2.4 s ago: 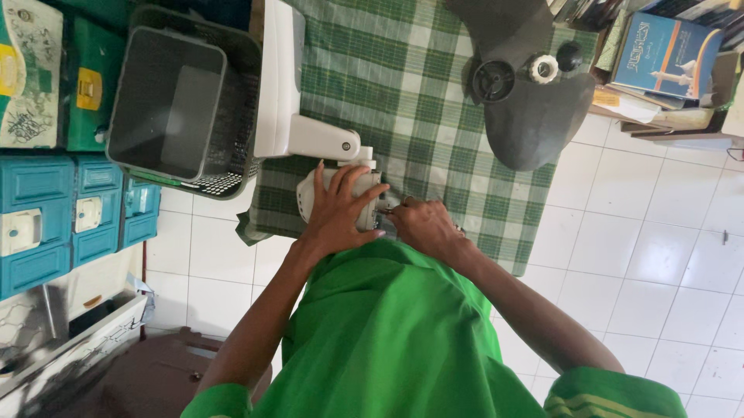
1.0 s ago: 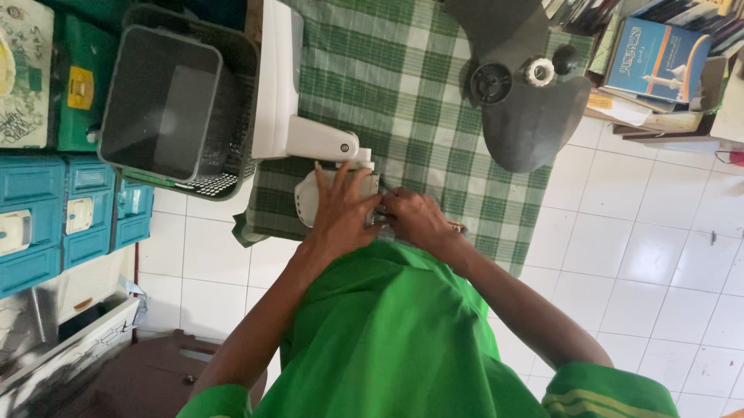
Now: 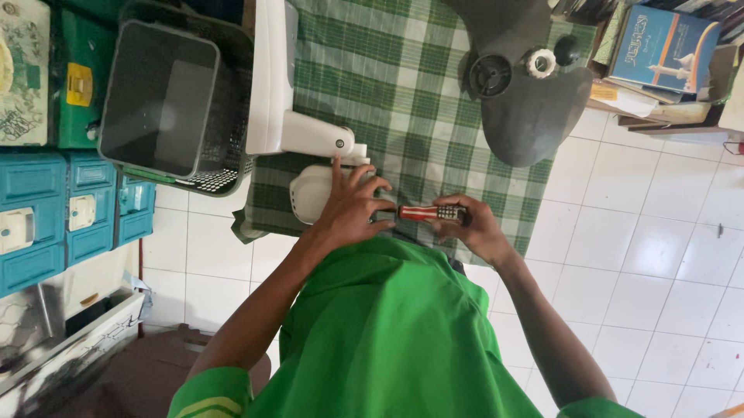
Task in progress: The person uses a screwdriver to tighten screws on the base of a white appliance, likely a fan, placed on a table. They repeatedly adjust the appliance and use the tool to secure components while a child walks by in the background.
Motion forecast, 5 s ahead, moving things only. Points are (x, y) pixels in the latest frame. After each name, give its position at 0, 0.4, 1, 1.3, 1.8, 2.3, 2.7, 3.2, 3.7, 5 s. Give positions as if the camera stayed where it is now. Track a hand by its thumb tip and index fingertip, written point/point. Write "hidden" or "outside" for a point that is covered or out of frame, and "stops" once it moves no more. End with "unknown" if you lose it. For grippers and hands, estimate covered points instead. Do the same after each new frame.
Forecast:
red and white striped screwdriver: (427, 212) (425, 214) (425, 213) (425, 213) (424, 214) (426, 215) (423, 214) (425, 215) (424, 211) (446, 209)
left hand: (390, 228)/(389, 211) (389, 217)/(387, 211) (388, 216)/(387, 210) (389, 215)/(383, 209) (393, 218)/(386, 205) (390, 218)/(386, 211) (389, 216)/(386, 210) (389, 215)/(382, 210) (390, 220)/(386, 210) (342, 169)/(346, 160)
right hand: (435, 225)/(435, 205) (440, 207)/(434, 198) (439, 204)/(432, 209) (435, 222)/(435, 203) (439, 202)/(438, 199) (434, 217)/(434, 200) (430, 207)/(431, 204) (434, 201)/(431, 203) (428, 209)/(429, 198) (446, 217)/(451, 202)

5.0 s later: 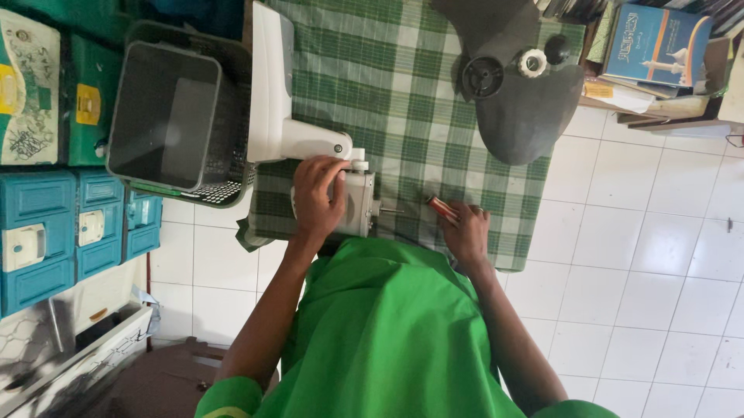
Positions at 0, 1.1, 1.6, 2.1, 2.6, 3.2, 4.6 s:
left hand: (342, 173)/(345, 163) (346, 182)/(347, 170) (350, 187)/(351, 171) (350, 191)/(349, 173) (349, 190)/(349, 173) (350, 191)/(350, 172) (373, 242)/(359, 175)
right hand: (445, 218)/(451, 203) (375, 222)/(372, 214) (373, 220)/(372, 215) (374, 219)/(374, 219) (371, 218)/(373, 215) (372, 217)/(373, 211) (377, 215)/(375, 211)

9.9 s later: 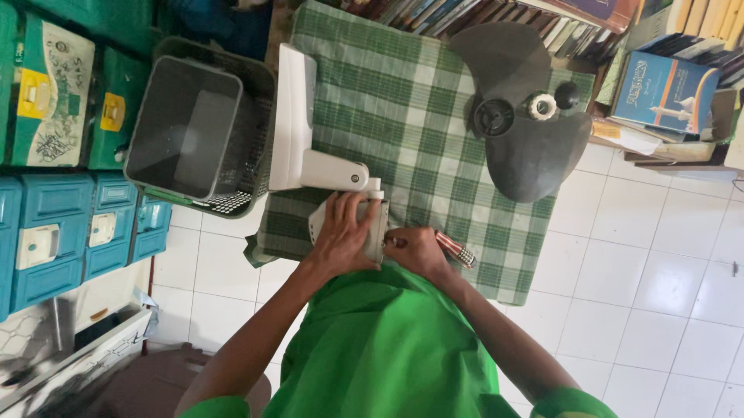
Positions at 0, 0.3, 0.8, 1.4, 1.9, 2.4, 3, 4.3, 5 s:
right hand: (388, 246)/(386, 236) (389, 245)/(387, 235) (387, 247)/(386, 239) (388, 247)/(387, 236) (386, 231)/(385, 248) stops

